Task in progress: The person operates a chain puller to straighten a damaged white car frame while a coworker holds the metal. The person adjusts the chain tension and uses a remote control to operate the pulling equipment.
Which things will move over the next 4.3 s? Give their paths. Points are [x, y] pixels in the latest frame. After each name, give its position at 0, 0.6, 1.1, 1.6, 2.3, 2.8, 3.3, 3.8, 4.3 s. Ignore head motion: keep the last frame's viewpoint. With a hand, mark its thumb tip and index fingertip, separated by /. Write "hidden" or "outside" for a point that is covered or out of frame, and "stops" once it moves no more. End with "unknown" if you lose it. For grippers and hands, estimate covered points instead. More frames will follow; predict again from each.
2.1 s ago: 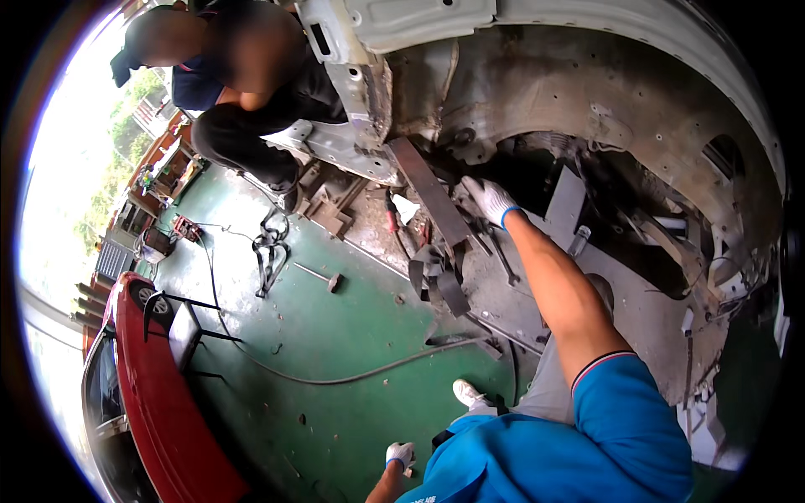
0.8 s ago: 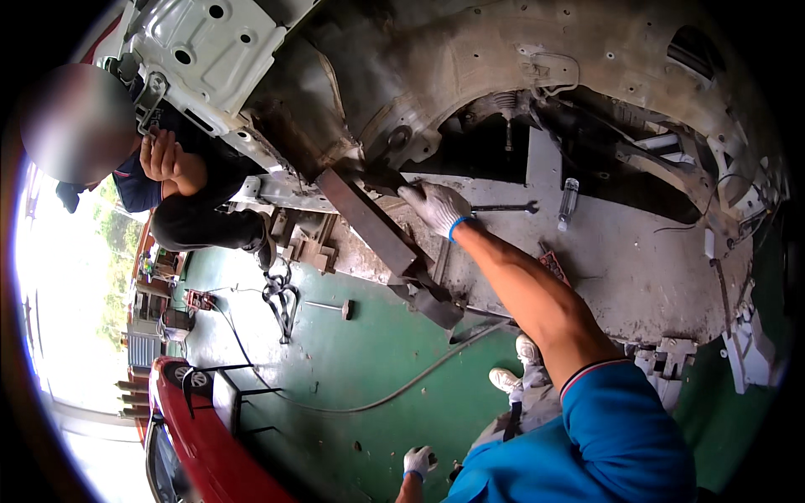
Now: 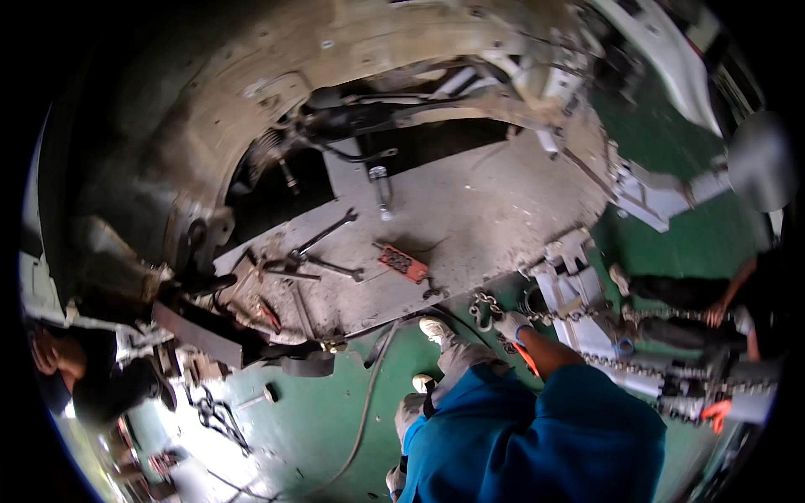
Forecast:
heavy steel chain with hook: [553, 317] [553, 317] [553, 317] [553, 317] [523, 317] [535, 317] [554, 313] [549, 364] [535, 352]
left hand: [403, 463]/[402, 463] [341, 413]/[348, 419] [369, 398]/[371, 397] [356, 415]/[355, 417] [371, 472]/[368, 472] [387, 448]/[380, 444] [514, 397]/[514, 369] [540, 375]/[536, 368] [499, 411]/[502, 398]
right hand: [498, 337]/[497, 325] [554, 341]/[558, 340] [589, 300]/[598, 296] unknown

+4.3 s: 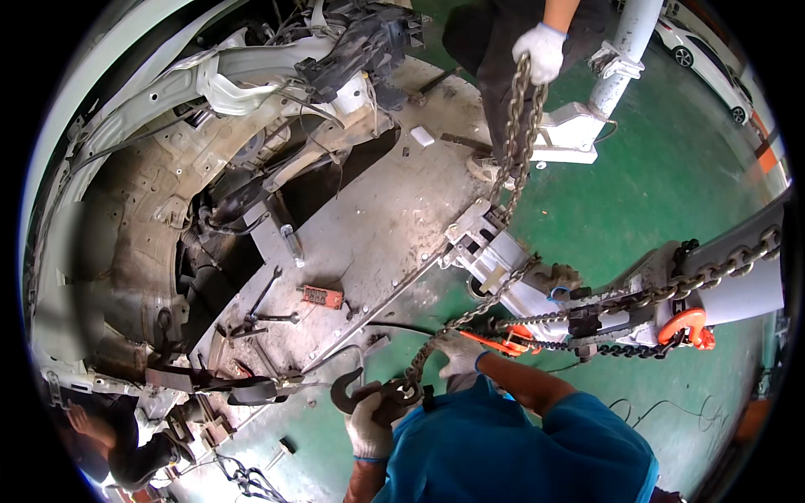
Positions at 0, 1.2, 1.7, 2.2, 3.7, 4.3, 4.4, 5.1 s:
heavy steel chain with hook: [440, 337] [327, 329] [283, 281] [265, 264] [290, 267] [295, 283] [285, 297] [261, 270]
left hand: [370, 397]/[379, 386] [221, 395]/[212, 369] [191, 348]/[197, 334] [199, 345]/[206, 338] [209, 336]/[222, 344] [217, 340]/[230, 341] [215, 345]/[225, 347] [177, 330]/[188, 336]
right hand: [443, 373]/[432, 343] [440, 251]/[444, 241] [352, 201]/[358, 197] [305, 195]/[306, 191] [300, 237]/[309, 234] [301, 244]/[308, 241] [296, 239]/[303, 233] [261, 237]/[262, 228]

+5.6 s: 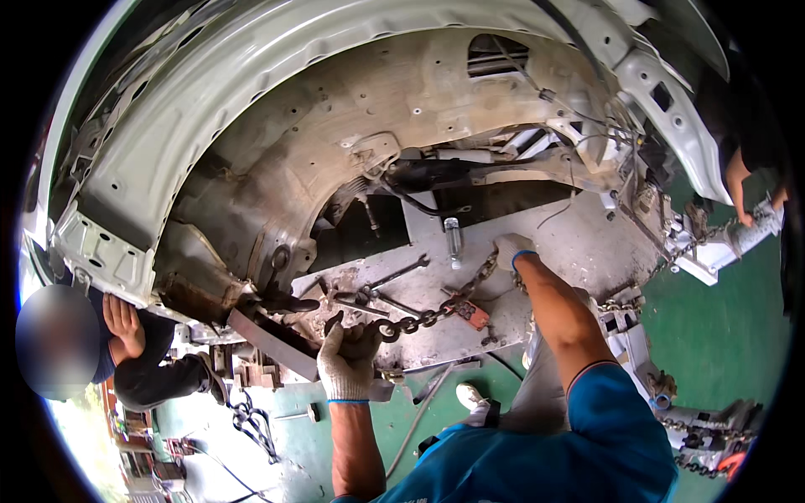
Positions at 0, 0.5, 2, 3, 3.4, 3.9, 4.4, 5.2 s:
heavy steel chain with hook: [450, 306] [455, 283] [440, 316] [394, 319] [407, 320] [381, 305] [442, 318] [460, 322]
left hand: [336, 325]/[345, 328] [359, 283]/[368, 285] [392, 281]/[399, 283] [278, 316]/[262, 308] [283, 316]/[272, 309] [282, 323]/[275, 318] [272, 322]/[265, 321] [282, 311]/[276, 310]
right hand: [502, 253]/[502, 249] [499, 279]/[505, 275] [464, 318]/[460, 292] [341, 311]/[347, 304] [361, 323]/[368, 310] [363, 323]/[357, 304] [390, 333]/[383, 312] [429, 335]/[427, 321]

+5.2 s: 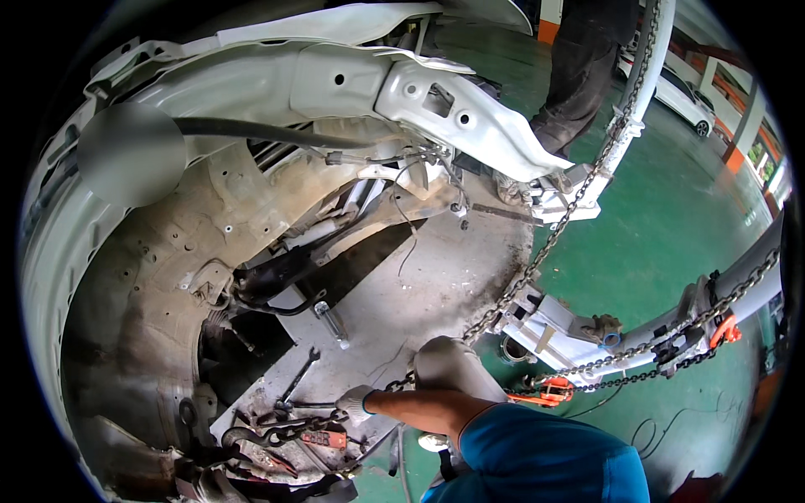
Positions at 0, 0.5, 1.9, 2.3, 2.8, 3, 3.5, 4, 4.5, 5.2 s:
heavy steel chain with hook: [377, 395] [352, 403] [346, 406] [337, 405] [334, 401] [332, 400] [337, 392] [323, 382] [328, 386] [322, 377]
right hand: [358, 421]/[348, 410] [367, 409]/[362, 399] [367, 412]/[362, 396] [364, 413]/[359, 397] [364, 411]/[357, 395] [361, 410]/[355, 395] [362, 392]/[360, 381] [361, 374]/[359, 365] [360, 374]/[359, 363] [363, 366]/[357, 352]

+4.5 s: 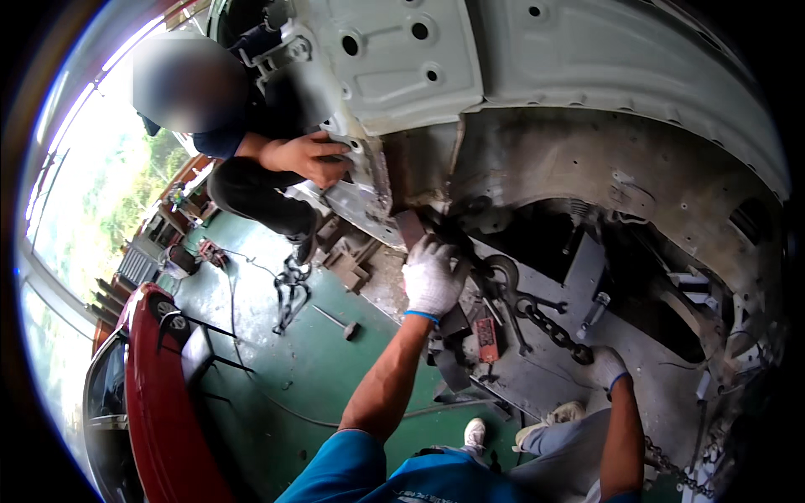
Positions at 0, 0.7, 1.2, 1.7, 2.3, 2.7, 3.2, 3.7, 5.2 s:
heavy steel chain with hook: [560, 337] [564, 328] [558, 327] [568, 340] [570, 327] [565, 330] [565, 329] [562, 330] [608, 375]
left hand: [467, 261]/[460, 253] [469, 260]/[461, 253] [529, 309]/[490, 291] [525, 283]/[472, 278] [522, 276]/[481, 281] [525, 277]/[483, 281] [526, 278]/[486, 278] [528, 278]/[480, 275] [509, 281]/[482, 286]

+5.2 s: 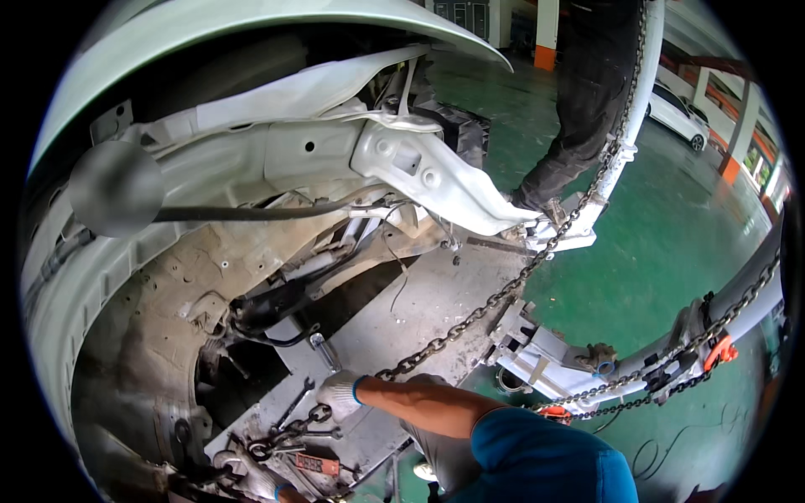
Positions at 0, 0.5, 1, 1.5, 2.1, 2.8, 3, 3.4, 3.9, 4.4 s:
heavy steel chain with hook: [365, 381] [328, 410] [313, 420] [312, 418] [348, 394] [464, 332] [466, 325] [471, 321] [329, 405] [330, 412]
left hand: [242, 450]/[246, 468] [226, 481]/[222, 460] [248, 443]/[239, 476] [247, 440]/[238, 468] [249, 432]/[238, 448] [274, 429]/[292, 431] [274, 430]/[290, 430] [278, 424]/[292, 417] [284, 416]/[292, 414] [315, 416]/[318, 411]
right hand: [338, 416]/[335, 405] [336, 421]/[339, 410] [347, 417]/[343, 402] [350, 414]/[343, 398] [361, 408]/[359, 402] [345, 418]/[340, 409] [341, 416]/[336, 406] [343, 408]/[337, 396] [352, 405]/[348, 391] [353, 411]/[345, 397]

